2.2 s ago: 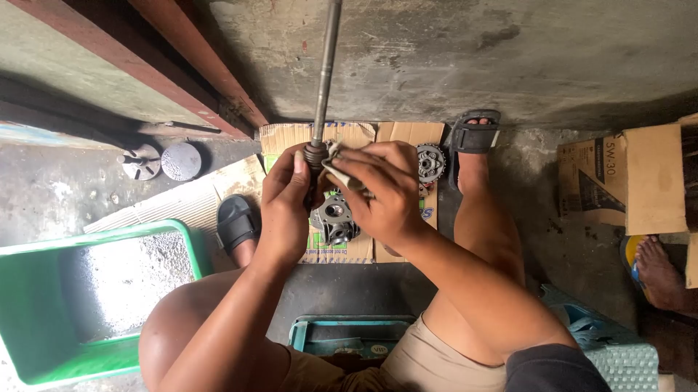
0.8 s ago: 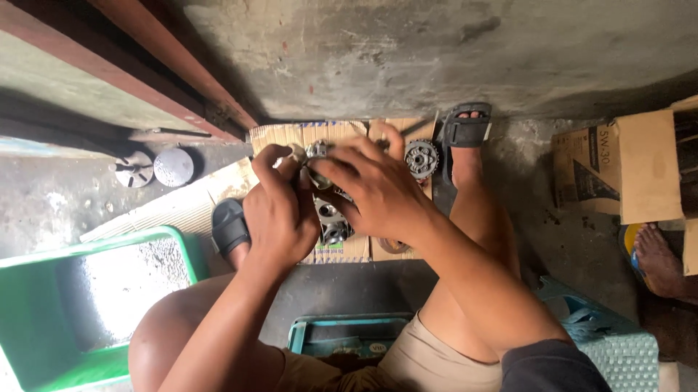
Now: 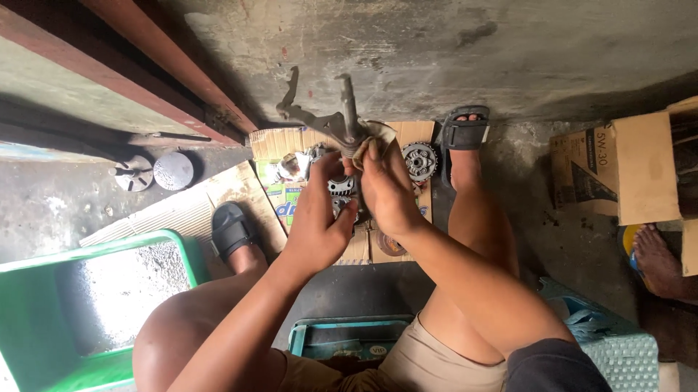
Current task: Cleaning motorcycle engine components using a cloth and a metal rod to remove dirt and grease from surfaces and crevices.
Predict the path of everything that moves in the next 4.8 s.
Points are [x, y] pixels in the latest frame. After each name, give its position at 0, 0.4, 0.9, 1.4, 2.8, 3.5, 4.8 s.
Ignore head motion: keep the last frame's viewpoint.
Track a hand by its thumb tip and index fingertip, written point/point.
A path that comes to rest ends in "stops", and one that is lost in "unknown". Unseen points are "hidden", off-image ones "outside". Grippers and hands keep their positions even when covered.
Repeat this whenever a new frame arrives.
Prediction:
metal shift shaft with lever arm: [350, 136] [366, 131] [329, 153] [313, 182] [323, 163] [302, 166] [308, 178]
dirty beige cloth: [373, 139] [384, 140] [352, 159] [338, 169] [352, 177] [335, 178] [372, 153]
left hand: [349, 205]/[345, 155] [359, 198]/[350, 151] [296, 149]/[321, 164] [311, 188]/[296, 162] [262, 158]/[312, 140] [275, 158]/[316, 140] [253, 178]/[323, 171]
right hand: [370, 152]/[352, 140] [369, 153]/[356, 147] [339, 165]/[329, 161] [327, 191]/[318, 155] [331, 174]/[344, 175] [322, 178]/[328, 173] [369, 164]/[378, 144]

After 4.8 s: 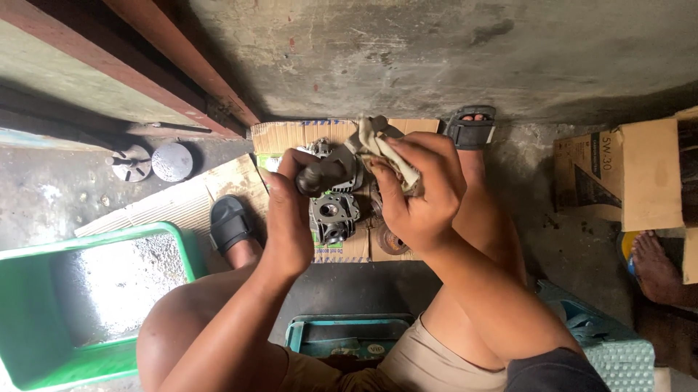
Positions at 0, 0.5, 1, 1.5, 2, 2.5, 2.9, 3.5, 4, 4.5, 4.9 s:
metal shift shaft with lever arm: [316, 176] [317, 172] [358, 158] [356, 164] [346, 166] [320, 171] [300, 174] [294, 176] [314, 184] [301, 181] [305, 172]
dirty beige cloth: [384, 152] [338, 171] [379, 179] [378, 182] [374, 172] [358, 166] [324, 192] [337, 180] [327, 184] [336, 178] [320, 182]
left hand: [260, 175]/[331, 169] [304, 161]/[321, 142] [356, 153]/[358, 173] [350, 151]/[363, 158] [315, 154]/[351, 160] [284, 160]/[325, 167] [276, 166]/[313, 161] [264, 167]/[295, 165] [297, 174]/[328, 161] [268, 172]/[306, 176] [278, 164]/[311, 174]
right hand: [380, 163]/[390, 143] [335, 190]/[336, 171] [378, 171]/[380, 176] [366, 178]/[376, 178] [355, 178]/[366, 152] [350, 181]/[355, 167] [313, 209]/[308, 177] [358, 180]/[345, 183] [323, 198]/[326, 186] [317, 198]/[334, 174] [312, 195]/[318, 176]

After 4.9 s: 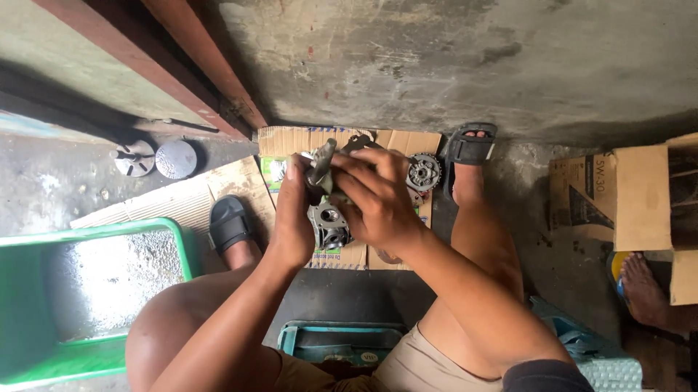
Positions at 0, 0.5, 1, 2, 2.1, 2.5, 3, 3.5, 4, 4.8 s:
metal shift shaft with lever arm: [318, 174] [318, 167] [327, 167] [314, 153] [321, 157] [337, 160] [350, 181] [366, 192] [358, 187] [344, 178]
dirty beige cloth: [330, 185] [331, 177] [350, 164] [344, 176] [400, 135] [358, 156] [365, 162] [392, 163] [386, 178] [416, 140]
left hand: [294, 165]/[323, 177] [297, 151]/[330, 157] [298, 167]/[331, 165] [286, 153]/[326, 149] [294, 159]/[327, 167] [320, 159]/[347, 138] [348, 166]/[370, 152] [344, 171]/[369, 148] [348, 170]/[350, 200] [334, 193]/[329, 175]
right hand: [323, 197]/[329, 180] [331, 183]/[332, 178] [345, 160]/[344, 150] [346, 183]/[337, 173] [404, 151]/[391, 142] [364, 186]/[345, 147] [349, 175]/[356, 178] [377, 176]/[372, 182] [368, 187]/[374, 183] [401, 136]/[401, 141]

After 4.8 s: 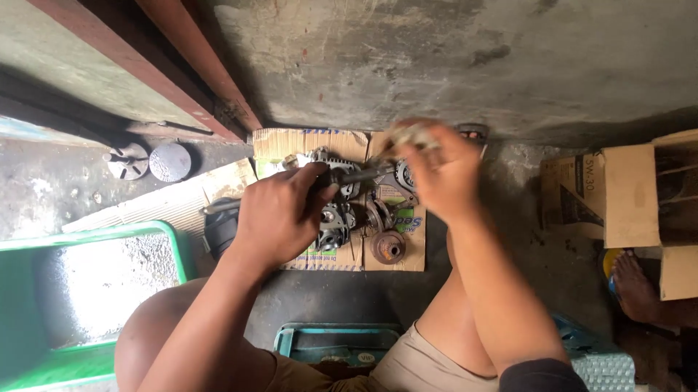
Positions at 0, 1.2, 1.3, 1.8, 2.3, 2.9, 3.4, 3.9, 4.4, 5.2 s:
metal shift shaft with lever arm: [338, 177] [326, 188] [328, 189] [335, 183] [333, 184] [337, 164] [345, 174] [345, 173] [343, 167] [346, 177]
dirty beige cloth: [409, 139] [348, 188] [347, 189] [380, 174] [381, 176] [432, 141] [424, 157] [424, 172] [427, 154] [424, 167]
left hand: [329, 193]/[323, 175] [332, 202]/[327, 182] [332, 201]/[327, 183] [332, 196]/[326, 173] [333, 197]/[326, 174] [342, 180]/[327, 159] [348, 190]/[335, 170] [343, 188]/[334, 175] [348, 178]/[334, 166] [345, 185]/[333, 172]
right hand: [394, 136]/[394, 140] [343, 199]/[332, 181] [344, 195]/[334, 183] [378, 186]/[378, 185] [379, 180]/[378, 186] [429, 142]/[439, 129] [401, 156]/[421, 130] [406, 164]/[418, 162] [405, 141]/[416, 148] [402, 172]/[420, 150]

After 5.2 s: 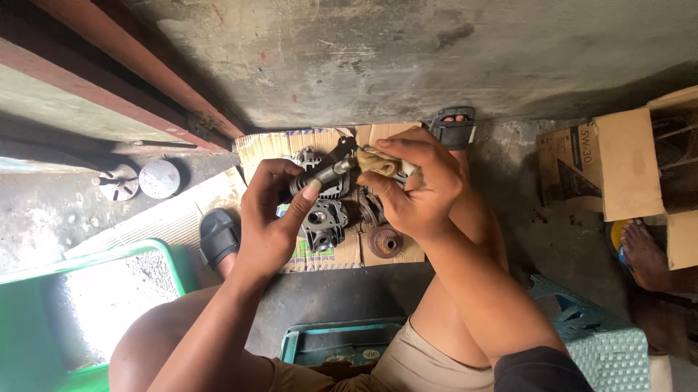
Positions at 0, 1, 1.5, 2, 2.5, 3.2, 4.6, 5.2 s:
metal shift shaft with lever arm: [314, 180] [312, 183] [312, 184] [308, 181] [288, 174] [314, 184] [306, 182] [303, 179]
dirty beige cloth: [382, 163] [374, 166] [363, 183] [362, 178] [382, 161] [378, 175] [372, 186] [366, 187]
left hand: [313, 187]/[300, 176] [311, 185]/[304, 173] [316, 189]/[322, 179] [314, 186]/[312, 177] [289, 175]/[299, 166] [320, 188]/[322, 180] [310, 189]/[304, 179] [308, 187]/[300, 178]
right hand: [360, 171]/[376, 146] [364, 171]/[358, 156] [349, 185]/[343, 168] [349, 173]/[340, 170] [366, 162]/[376, 144] [352, 177]/[348, 172] [351, 188]/[349, 180] [345, 186]/[341, 183]

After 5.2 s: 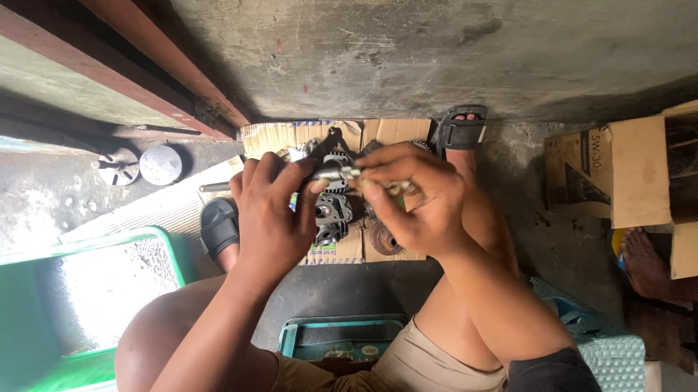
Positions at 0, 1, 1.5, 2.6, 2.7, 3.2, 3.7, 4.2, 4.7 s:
dirty beige cloth: [387, 186] [390, 175] [387, 171] [390, 165] [390, 163] [391, 163] [392, 161] [387, 168] [387, 168]
right hand: [365, 185]/[361, 181] [381, 168]/[374, 162] [374, 163]/[367, 159] [373, 161]/[369, 157] [375, 159]/[369, 156] [373, 160]/[367, 157] [376, 159]/[369, 158] [371, 165]/[361, 161] [369, 162]/[360, 159]

